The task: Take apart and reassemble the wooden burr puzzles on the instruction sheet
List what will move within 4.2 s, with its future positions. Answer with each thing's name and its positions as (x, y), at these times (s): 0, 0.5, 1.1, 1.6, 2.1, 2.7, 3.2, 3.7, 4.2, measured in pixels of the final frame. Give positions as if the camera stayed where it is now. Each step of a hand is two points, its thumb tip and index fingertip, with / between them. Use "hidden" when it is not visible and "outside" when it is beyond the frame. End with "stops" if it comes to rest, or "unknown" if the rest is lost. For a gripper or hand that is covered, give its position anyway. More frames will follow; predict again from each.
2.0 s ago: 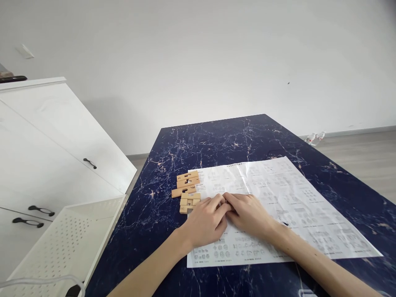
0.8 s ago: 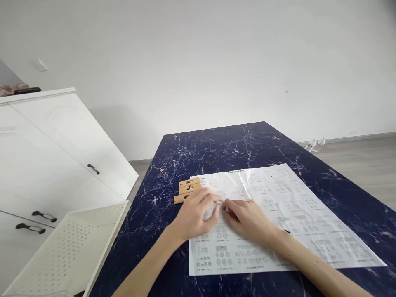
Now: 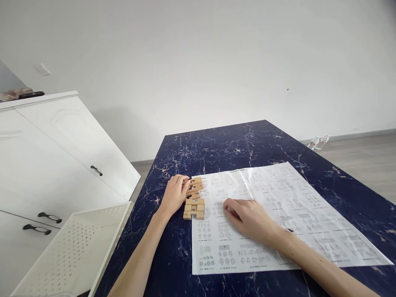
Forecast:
flat wooden slotted piece marked 1: (194, 196) (194, 195) (195, 196) (195, 195) (194, 194) (193, 192) (189, 190) (210, 204) (221, 219)
flat wooden slotted piece marked 2: (194, 181) (193, 182) (195, 183) (195, 184) (194, 182) (192, 182) (185, 178) (204, 187) (216, 199)
flat wooden slotted piece with C-shaped notch: (196, 187) (196, 188) (196, 188) (195, 188) (195, 187) (193, 186) (187, 181) (210, 192) (223, 206)
left hand: (188, 182)/(190, 181) (188, 181)/(188, 187) (189, 182)/(187, 189) (188, 181)/(186, 192) (185, 181)/(184, 189) (183, 180)/(183, 188) (177, 176)/(180, 191) (196, 183)/(199, 201) (213, 193)/(211, 214)
right hand: (230, 209)/(229, 215) (230, 209)/(229, 215) (230, 209)/(229, 215) (231, 209)/(229, 214) (231, 209)/(229, 214) (230, 209)/(229, 214) (231, 210)/(229, 215) (221, 214)/(223, 217) (224, 215)/(223, 223)

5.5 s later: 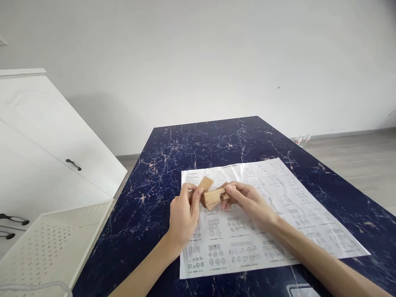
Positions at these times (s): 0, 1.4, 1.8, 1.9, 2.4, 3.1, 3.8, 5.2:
flat wooden slotted piece marked 1: (223, 193) (220, 185) (217, 191) (217, 191) (216, 193) (220, 196) stops
flat wooden slotted piece marked 2: (205, 186) (204, 189) (204, 190) (204, 190) (203, 190) (209, 193) (210, 193) (215, 195)
flat wooden slotted piece with C-shaped notch: (213, 200) (231, 188) stops
left hand: (200, 189)/(199, 196) (210, 195)/(212, 201) unknown
right hand: (227, 186)/(221, 198) (230, 178)/(231, 192) (226, 184)/(227, 197) (225, 185)/(227, 197) (225, 186)/(227, 199) (223, 191)/(228, 204) (222, 191)/(226, 204) (220, 195)/(225, 209)

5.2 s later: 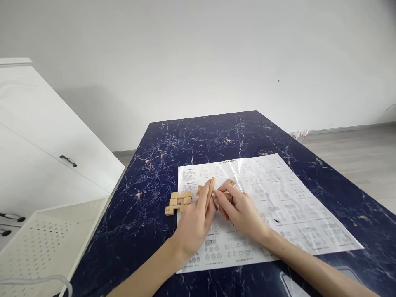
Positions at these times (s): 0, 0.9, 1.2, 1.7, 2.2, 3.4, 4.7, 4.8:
flat wooden slotted piece marked 1: (213, 195) (216, 193) (215, 212) (212, 202) (207, 209) (211, 210) (214, 222) (215, 223)
flat wooden slotted piece marked 2: (210, 191) (220, 195) (223, 215) (203, 195) (201, 195) (205, 197) (207, 207) (206, 208)
flat wooden slotted piece with C-shaped notch: (228, 185) (228, 185) (228, 185) (228, 185) (224, 190) (217, 186) (222, 200) (220, 203)
left hand: (213, 200)/(213, 179) (212, 204)/(204, 179) (222, 221)/(223, 198) (197, 185)/(211, 199) (199, 182)/(208, 203) (201, 184)/(214, 205) (211, 192)/(217, 217) (212, 193)/(217, 217)
right hand: (216, 192)/(220, 205) (222, 185)/(235, 203) (217, 201)/(234, 217) (231, 171)/(229, 185) (218, 193)/(218, 185) (217, 188)/(215, 188) (227, 192)/(214, 195) (225, 193)/(214, 198)

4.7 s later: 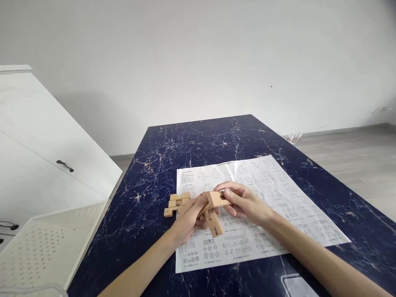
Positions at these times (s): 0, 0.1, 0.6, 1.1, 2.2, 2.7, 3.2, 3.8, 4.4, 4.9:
flat wooden slotted piece marked 1: (212, 221) (213, 221) (211, 218) (211, 218) (221, 218) (230, 214) (223, 210) (219, 208) (228, 175) (257, 166)
flat wooden slotted piece marked 2: (205, 207) (204, 208) (200, 209) (208, 200) (215, 201) (220, 205) (215, 200) (214, 198) (229, 171) (256, 162)
flat wooden slotted piece with C-shaped notch: (219, 199) (217, 202) (209, 203) (207, 203) (206, 211) (216, 212) (208, 206) (205, 207) (226, 175) (254, 168)
left hand: (209, 192)/(215, 216) (210, 193)/(215, 217) (197, 188)/(207, 206) (200, 193)/(207, 201) (201, 190)/(210, 205) (210, 197)/(211, 213) (204, 192)/(207, 205) (201, 187)/(205, 203) (209, 195)/(212, 189) (214, 199)/(217, 197)
right hand: (223, 191)/(212, 195) (221, 193)/(211, 198) (214, 196)/(204, 192) (212, 196)/(205, 190) (215, 193)/(213, 198) (217, 192)/(220, 203) (215, 193)/(216, 202) (219, 190)/(222, 201) (237, 168)/(247, 177) (260, 155)/(268, 164)

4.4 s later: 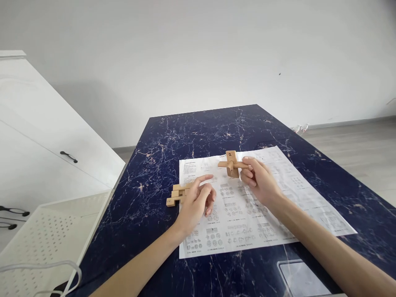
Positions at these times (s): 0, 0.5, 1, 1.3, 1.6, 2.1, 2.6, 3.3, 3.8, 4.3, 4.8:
flat wooden slotted piece marked 1: (232, 165) (262, 156) (251, 159) (265, 155) stops
flat wooden slotted piece marked 2: (232, 162) (261, 153) (254, 152) (263, 155) stops
flat wooden slotted piece with C-shaped notch: (230, 165) (259, 158) (250, 161) (267, 154) stops
notched pale wooden block: (181, 187) (181, 187) (181, 187) (181, 187) (181, 187) (181, 187) (181, 187) (184, 187) (188, 188) (191, 189) (193, 193)
notched pale wooden block: (179, 194) (179, 194) (179, 194) (179, 194) (179, 194) (179, 194) (179, 194) (181, 193) (186, 194) (191, 194) (196, 196)
notched pale wooden block: (174, 201) (174, 201) (174, 201) (174, 201) (174, 201) (174, 201) (174, 201) (178, 199) (183, 199) (186, 199) (190, 200)
left hand: (212, 185)/(215, 179) (217, 189)/(220, 187) (223, 195)/(227, 196) (223, 199)/(230, 201) (218, 199)/(224, 197) (207, 191)/(208, 181) (207, 191)/(205, 176) (214, 196)/(215, 179) (218, 202)/(223, 181) (219, 204)/(225, 183) (223, 210)/(230, 184)
right hand: (241, 158)/(251, 168) (266, 145)/(274, 154) (255, 150)/(257, 157) (239, 158)/(240, 166) (246, 157)/(246, 162) (223, 179)/(224, 182) (222, 183)/(222, 186) (221, 184)/(221, 187) (222, 184)/(221, 187) (222, 185)/(221, 188) (224, 187)/(224, 189)

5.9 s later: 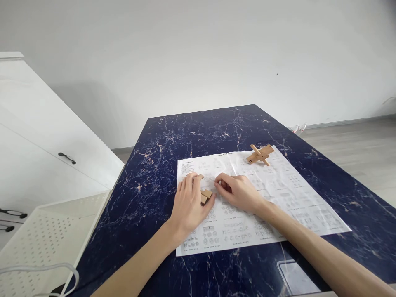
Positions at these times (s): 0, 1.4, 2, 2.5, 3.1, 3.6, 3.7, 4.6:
notched pale wooden block: hidden hidden hidden hidden (198, 199) (196, 189) (196, 189) (193, 185)
notched pale wooden block: (204, 198) (210, 203) (208, 202) (208, 201) (204, 196) (204, 188) stops
notched pale wooden block: (207, 194) (215, 198) (213, 196) (212, 197) (211, 193) (213, 193) (213, 193) (218, 181)
left hand: (212, 193)/(206, 179) (227, 207)/(217, 185) (225, 207)/(213, 180) (225, 212)/(219, 181) (214, 211)/(212, 178) (212, 201)/(206, 174) (210, 201)/(206, 174) (204, 199)/(199, 177)
right hand: (220, 186)/(218, 188) (219, 185)/(218, 188) (216, 189)/(215, 190) (215, 192)/(215, 189) (212, 202)/(208, 183) (213, 207)/(208, 183) (212, 206)/(209, 183) (213, 193)/(212, 173)

